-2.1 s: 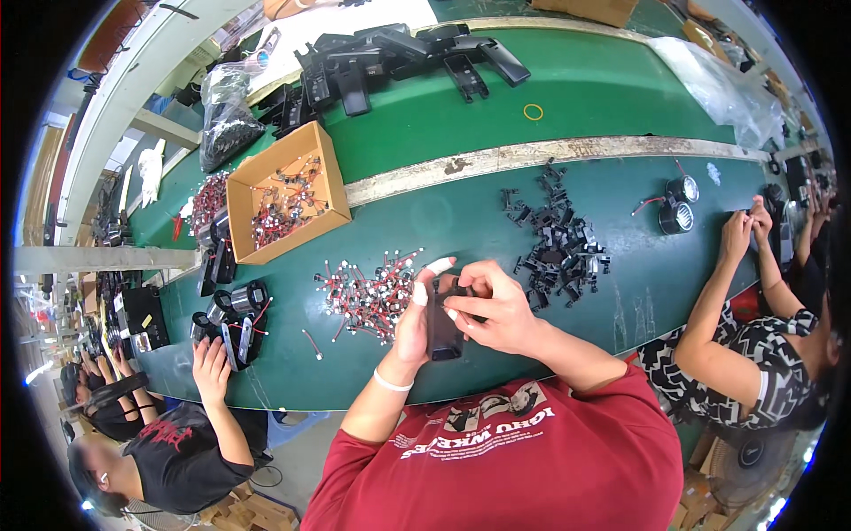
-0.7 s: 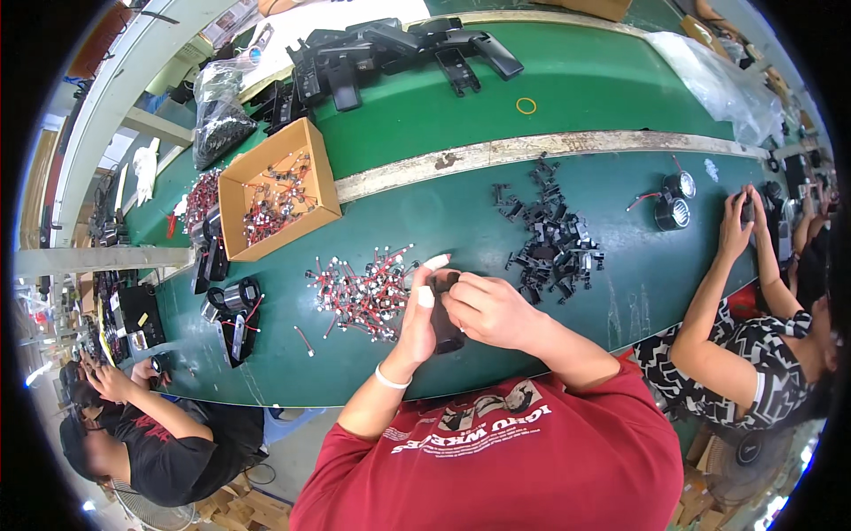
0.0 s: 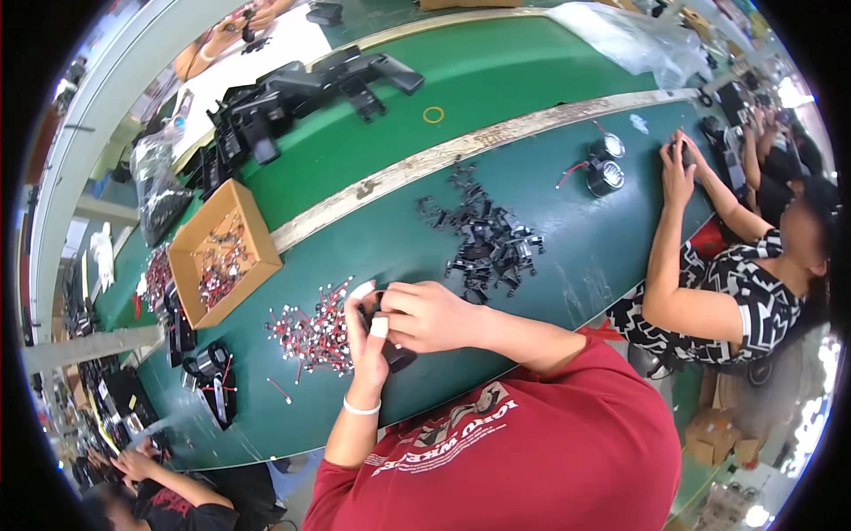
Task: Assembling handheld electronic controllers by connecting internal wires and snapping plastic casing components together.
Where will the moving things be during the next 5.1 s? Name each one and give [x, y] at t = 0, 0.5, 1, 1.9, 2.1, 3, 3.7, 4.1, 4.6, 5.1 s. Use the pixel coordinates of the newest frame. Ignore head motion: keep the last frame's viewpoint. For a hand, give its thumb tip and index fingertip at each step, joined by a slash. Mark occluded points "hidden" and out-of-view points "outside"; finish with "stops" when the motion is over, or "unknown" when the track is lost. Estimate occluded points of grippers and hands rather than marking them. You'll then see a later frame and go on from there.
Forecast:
black plastic handle casing: [391, 340] [388, 331] [401, 339] [398, 340] [403, 345] [319, 330] [349, 330] [380, 332] stops
round black fan head: [605, 178] [605, 178] [603, 170] [399, 289] [402, 292] [268, 284] [305, 277] [344, 268] [349, 271] [349, 274]
short red wire with white connector: hidden [382, 334] [403, 338] hidden hidden hidden hidden hidden hidden hidden
left hand: [380, 318]/[368, 286] [376, 308]/[368, 275] [393, 317]/[394, 292] [404, 324]/[404, 300] [414, 332]/[414, 309] [278, 314]/[310, 295] [325, 310]/[350, 299] [349, 305]/[379, 293] [361, 308]/[370, 307] [371, 314]/[371, 300]
right hand: [391, 332]/[388, 325] [563, 163]/[575, 152] [593, 169]/[624, 159] [422, 304]/[396, 252] [413, 312]/[398, 262] [366, 305]/[358, 289] [423, 215]/[413, 206] [393, 300]/[376, 297] [392, 320]/[375, 312] [394, 326]/[379, 312]

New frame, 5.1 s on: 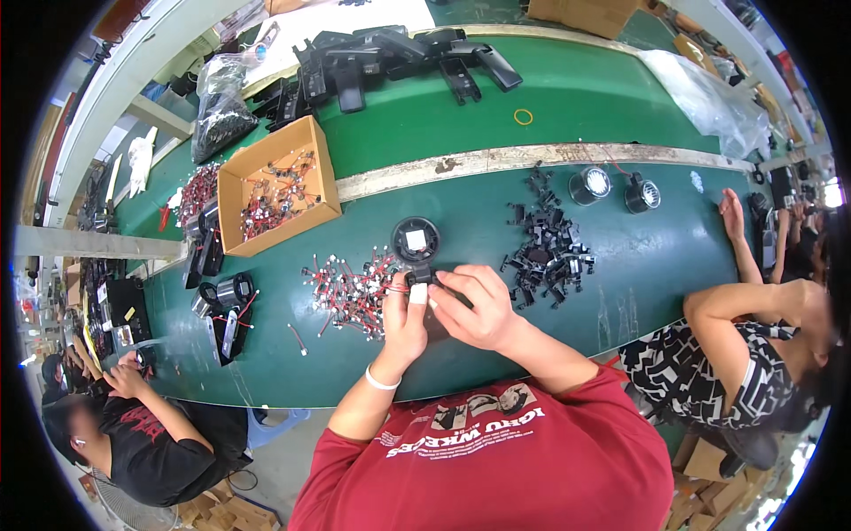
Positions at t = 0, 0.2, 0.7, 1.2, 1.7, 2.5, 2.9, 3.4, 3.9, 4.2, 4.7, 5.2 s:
black plastic handle casing: [431, 311] [428, 309] [430, 312] [431, 313] [449, 320] [248, 324] [228, 335] [234, 332] stops
round black fan head: [415, 240] [407, 235] [410, 235] [421, 256] [483, 295] [267, 290] [246, 287] stops
black plastic handle casing: [348, 88] [348, 88] [348, 88] [348, 88] [348, 88] [348, 88] [348, 88] [342, 74] [426, 133] [460, 301] [462, 316] [441, 301]
round black fan head: [590, 185] [590, 185] [590, 185] [590, 185] [590, 185] [590, 185] [590, 185] [596, 184] [586, 214] [518, 258] [493, 263] [462, 253]
left hand: [422, 285]/[424, 272] [413, 280]/[417, 270] [418, 282]/[420, 268] [434, 301]/[424, 282] [466, 323]/[464, 301] [279, 318]/[261, 309] [263, 310]/[238, 297] [367, 86]/[350, 76] [431, 134]/[408, 114] [477, 280]/[483, 263] [487, 307]/[483, 291] [470, 301]/[460, 280]
right hand: [442, 303]/[435, 285] [439, 297]/[430, 279] [443, 292]/[440, 278] [445, 297]/[458, 283] [488, 315]/[478, 264] [546, 225]/[543, 216] [604, 187]/[618, 172] [588, 193]/[613, 169] [620, 217]/[584, 177] [542, 262]/[526, 213] [506, 251]/[487, 236] [464, 240]/[455, 225]

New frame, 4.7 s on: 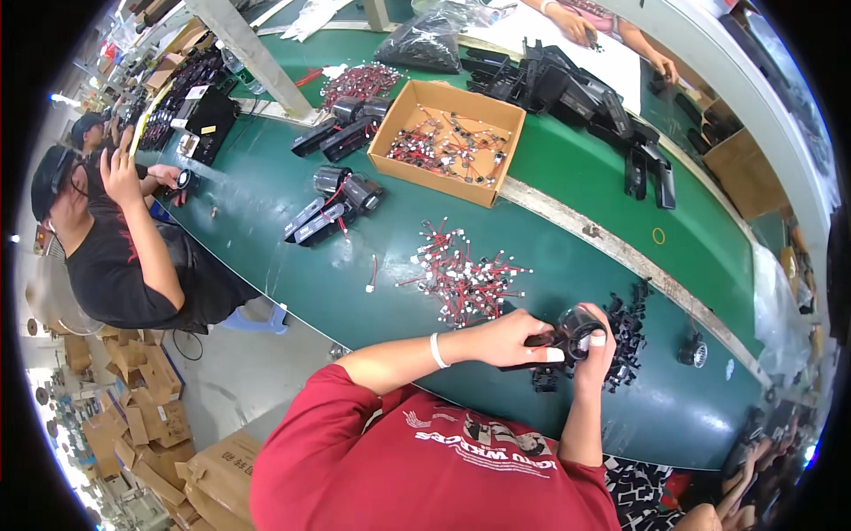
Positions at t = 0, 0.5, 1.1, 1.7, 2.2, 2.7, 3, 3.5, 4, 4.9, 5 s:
black plastic handle casing: [529, 353] [535, 332] [524, 334] [472, 275] [325, 221] [353, 233] [350, 230] [371, 236] [383, 235] [501, 300] [502, 306]
round black fan head: [580, 329] [575, 307] [573, 293] [477, 193] [285, 166] [319, 160] [313, 161] [344, 158] [359, 154] [536, 230] [542, 240]
short red wire with white connector: [372, 272] [372, 272] [372, 272] [372, 272] hidden hidden hidden hidden hidden [523, 322] [524, 329]
left hand: [553, 359]/[554, 345] [557, 348]/[556, 326] [550, 327]/[546, 323] [470, 238]/[499, 245] [276, 206]/[320, 188] [293, 203]/[354, 196] [292, 201]/[347, 195] [319, 198]/[380, 200] [346, 192]/[402, 197] [514, 247]/[532, 282] [522, 261]/[535, 292]
right hand: [598, 327]/[582, 305] [586, 300]/[577, 282] [572, 293]/[582, 265] [524, 282]/[518, 280] [383, 294]/[374, 284] [383, 295]/[376, 289] [389, 297]/[383, 291] [393, 307]/[388, 297] [425, 310]/[414, 300] [531, 311]/[534, 300] [532, 320]/[536, 308]

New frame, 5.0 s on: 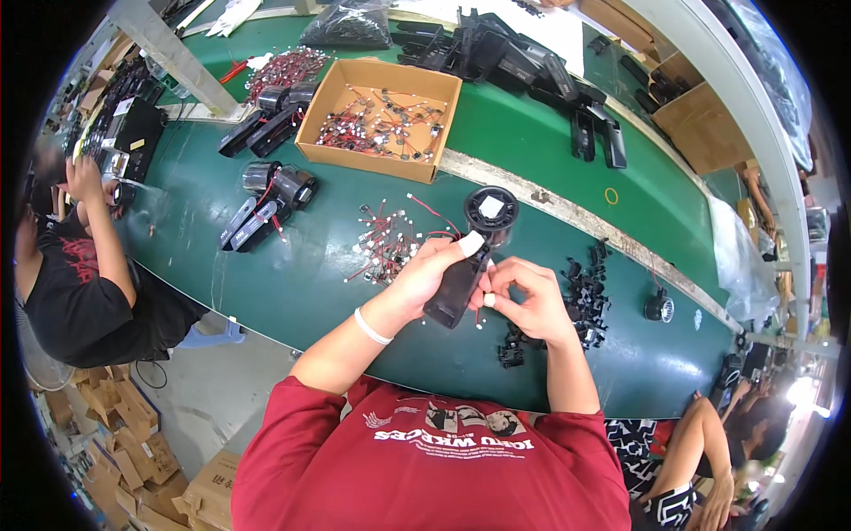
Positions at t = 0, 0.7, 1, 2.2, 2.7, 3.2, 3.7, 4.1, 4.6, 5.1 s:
black plastic handle casing: [455, 287] [479, 295] [478, 295] [475, 287] [478, 291] [471, 299] [464, 287] [471, 297] [457, 282] [456, 276]
round black fan head: [491, 212] [511, 230] [512, 232] [500, 232] [507, 233] [506, 228] [492, 216] [512, 233] [483, 207] [473, 198]
short red wire with white connector: [481, 308] [490, 274] [490, 275] [490, 283] [487, 288] [496, 291] [498, 307] stops
left hand: [471, 237]/[488, 268] [482, 297]/[504, 260] [483, 297]/[505, 265] [487, 301]/[492, 269] [474, 310]/[494, 271] [480, 282]/[494, 270] [475, 268]/[492, 265] [483, 278]/[501, 276] [464, 258]/[484, 253] [460, 255]/[480, 241]
right hand: [488, 297]/[492, 284] [495, 289]/[498, 276] [497, 291]/[498, 278] [490, 298]/[490, 278] [491, 294]/[491, 280] [486, 297]/[495, 282] [516, 294]/[530, 283] [527, 284]/[533, 278] [574, 299]/[575, 293] [512, 339]/[518, 322]

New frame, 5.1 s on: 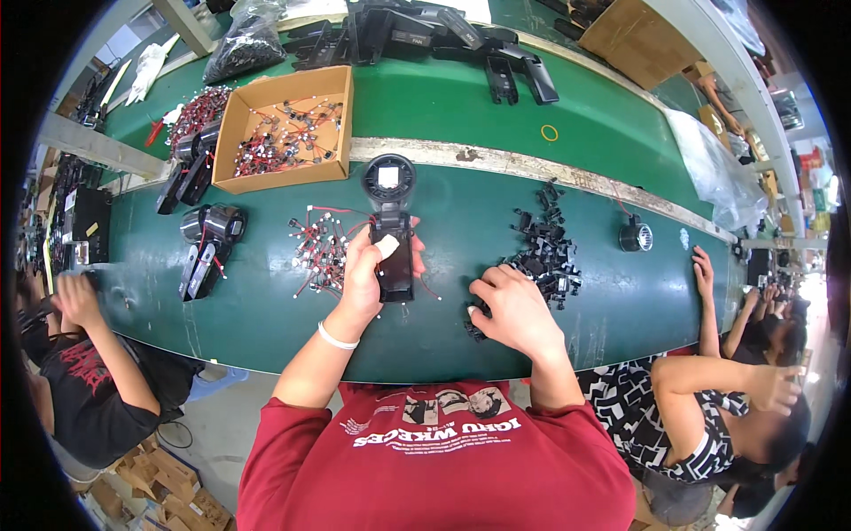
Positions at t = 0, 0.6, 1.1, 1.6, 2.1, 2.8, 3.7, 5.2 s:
black plastic handle casing: [394, 263] [400, 265] [400, 268] [411, 273] [433, 293] [436, 295] [457, 318] [171, 272]
round black fan head: [388, 179] [400, 183] [412, 187] [424, 192] [449, 218] [448, 224] [497, 295] [170, 229]
black plastic handle casing: hidden hidden hidden hidden hidden hidden [388, 72] [393, 254]
small black plastic clip: hidden hidden hidden [483, 281] [444, 255] [444, 263] hidden hidden
left hand: [389, 241]/[411, 219] [396, 245]/[421, 224] [392, 237]/[428, 229] [406, 247]/[435, 237] [433, 274]/[448, 254] [442, 275]/[444, 268] [478, 319]/[482, 291] [395, 242]/[389, 210]
right hand: [478, 309]/[480, 291] [493, 293]/[484, 282] [502, 317]/[481, 304] [488, 295]/[479, 276] [451, 270]/[453, 250] [458, 280]/[469, 266] [516, 281]/[513, 261] [412, 290]/[416, 263]

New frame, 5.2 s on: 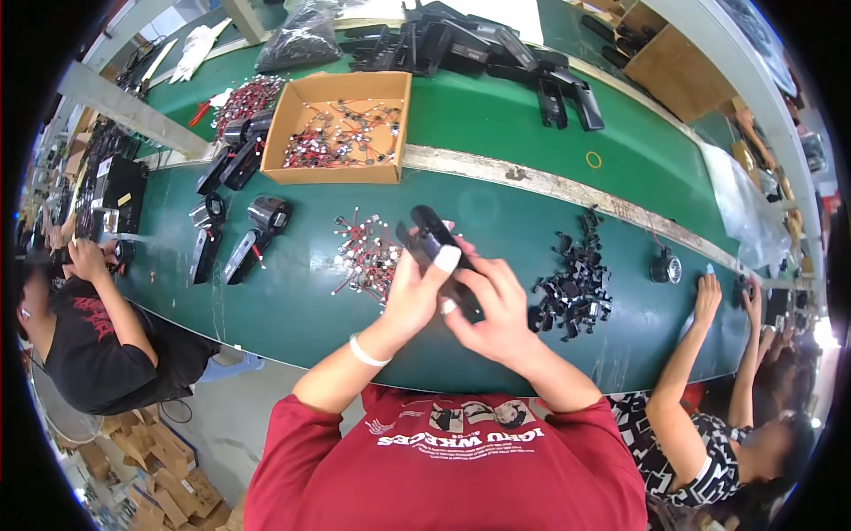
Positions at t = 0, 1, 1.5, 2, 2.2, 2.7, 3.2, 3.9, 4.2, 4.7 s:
black plastic handle casing: [441, 263] [466, 289] [464, 288] [469, 292] [465, 288] [470, 294] [470, 295] [473, 306] stops
short red wire with white connector: hidden [493, 300] [496, 310] [475, 304] [490, 296] [498, 307] [503, 301] [483, 310] [481, 309] [482, 316]
left hand: [445, 251]/[440, 219] [458, 271]/[480, 246] [451, 262]/[482, 246] [461, 275]/[483, 250] [458, 268]/[481, 247] [457, 268]/[485, 258] [462, 272]/[483, 257] [458, 286]/[484, 268] [461, 292]/[483, 268] [470, 298]/[484, 273]
right hand: [454, 299]/[462, 274] [503, 282]/[500, 278] [494, 299]/[494, 286] [496, 305]/[495, 298] [502, 298]/[504, 294] [488, 293]/[490, 281] [490, 305]/[494, 292] [487, 308]/[487, 290] [486, 306]/[484, 290] [486, 318]/[484, 293]

